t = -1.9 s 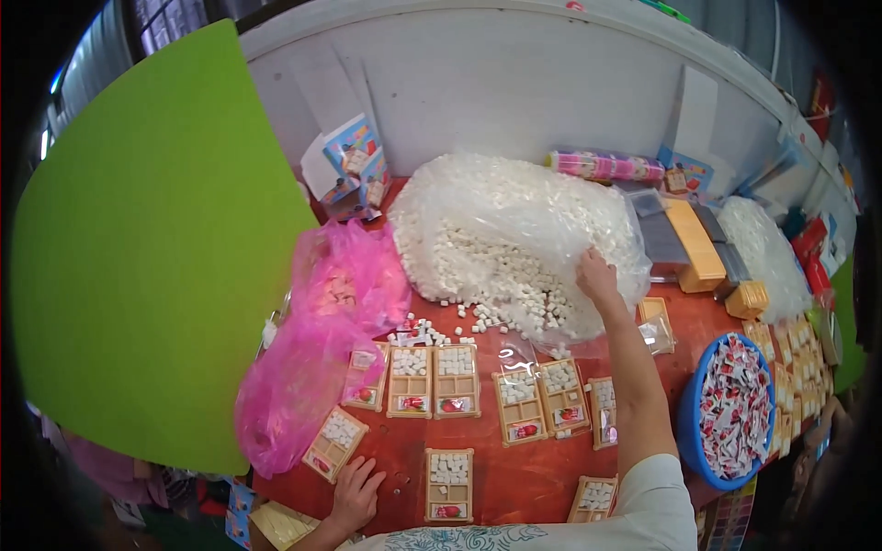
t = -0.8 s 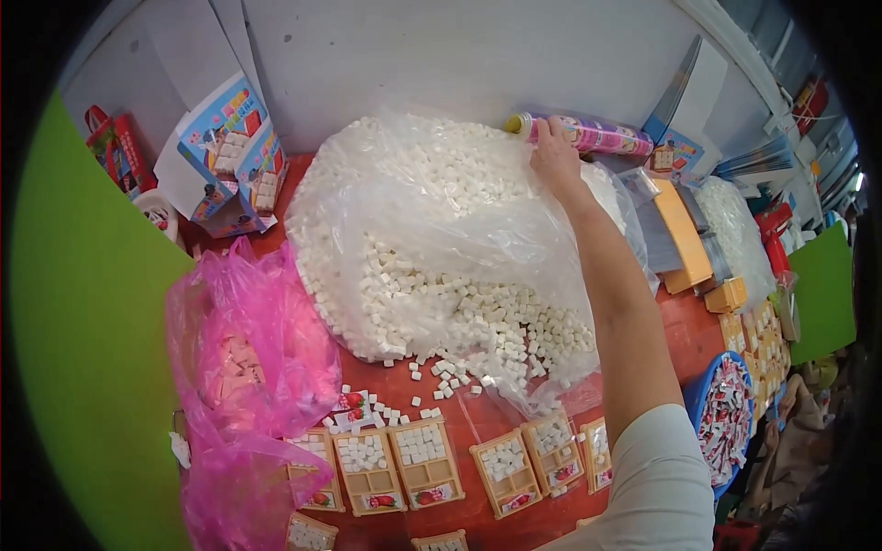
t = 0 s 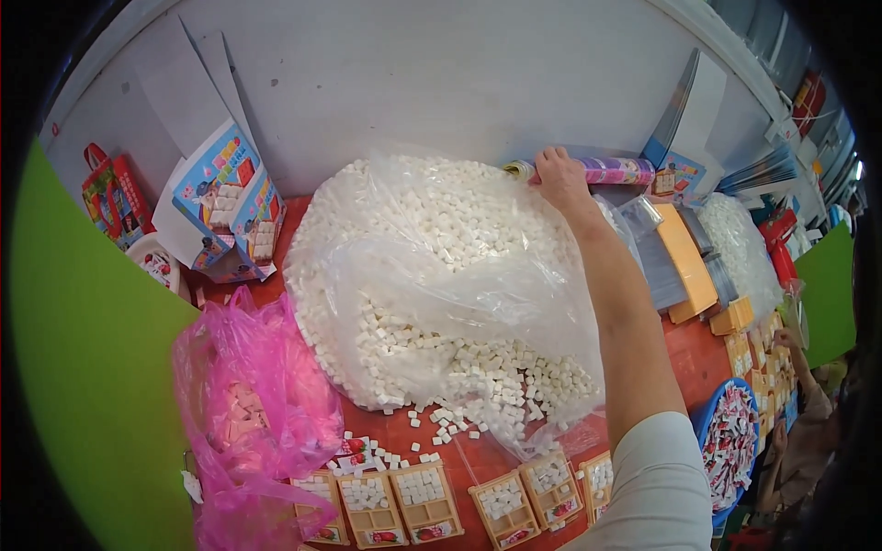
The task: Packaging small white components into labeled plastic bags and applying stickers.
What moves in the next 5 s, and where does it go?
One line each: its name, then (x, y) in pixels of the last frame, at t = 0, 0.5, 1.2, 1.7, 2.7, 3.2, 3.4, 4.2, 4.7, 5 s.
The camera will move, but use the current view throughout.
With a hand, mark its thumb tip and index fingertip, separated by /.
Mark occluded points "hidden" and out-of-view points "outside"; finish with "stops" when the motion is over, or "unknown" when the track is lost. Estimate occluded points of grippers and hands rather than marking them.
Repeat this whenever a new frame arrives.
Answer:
stack of colorful sticker sheets: (590, 169) (585, 172) (602, 272) outside (315, 522) (266, 407) stops
single colorful sticker sheet: hidden hidden hidden hidden hidden (342, 328) (356, 382) (470, 545) outside (431, 550)
right hand: (534, 181)/(540, 165) (551, 189)/(558, 183) (776, 155)/(754, 94) unknown

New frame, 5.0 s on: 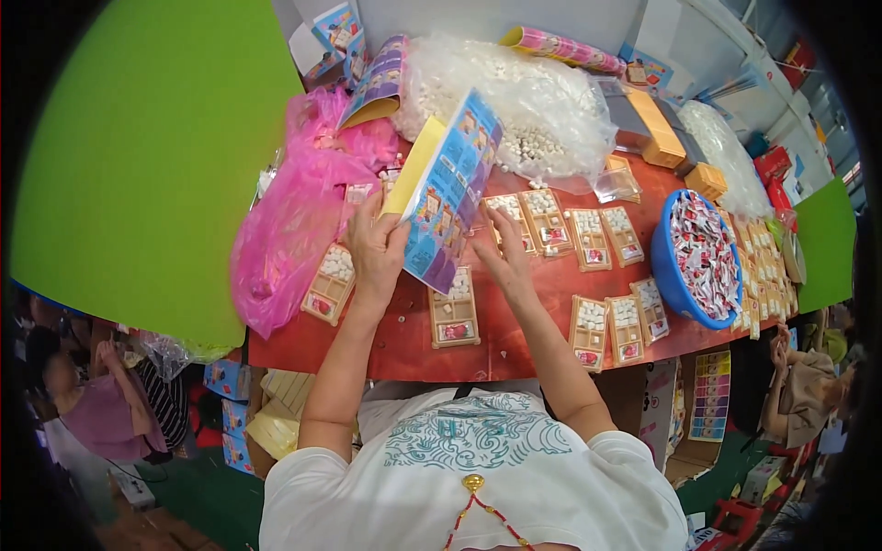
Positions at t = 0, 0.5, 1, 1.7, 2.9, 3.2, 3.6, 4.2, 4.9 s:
single colorful sticker sheet: (448, 190) (408, 203) (341, 227) (354, 235) (306, 228) (343, 230) (366, 285) (362, 293) (440, 332)
left hand: (404, 225)/(404, 212) (352, 246)/(355, 231) (230, 230)/(270, 199) (275, 239)/(297, 217) (190, 253)/(196, 234) (226, 262)/(229, 239) (242, 283)/(242, 257) (230, 285)/(229, 273) (367, 348)/(354, 350)
right hand: (472, 244)/(489, 207) (469, 194)/(455, 196) (459, 154)/(451, 153) (414, 91)/(409, 94) (423, 210)/(419, 171) (476, 197)/(477, 162) (498, 215)/(488, 181) (528, 229)/(528, 216) (551, 207)/(545, 194)

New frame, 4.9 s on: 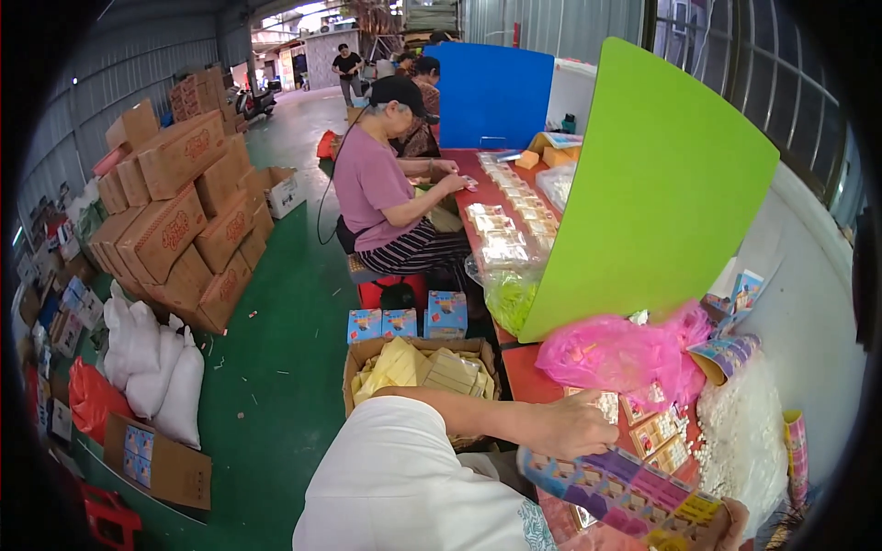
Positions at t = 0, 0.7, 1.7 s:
single colorful sticker sheet: (627, 496) (648, 530) (696, 491)
left hand: (598, 454)/(595, 447) (644, 463)/(644, 465) (645, 518)/(650, 520)
right hand: (722, 508)/(727, 501) outside outside

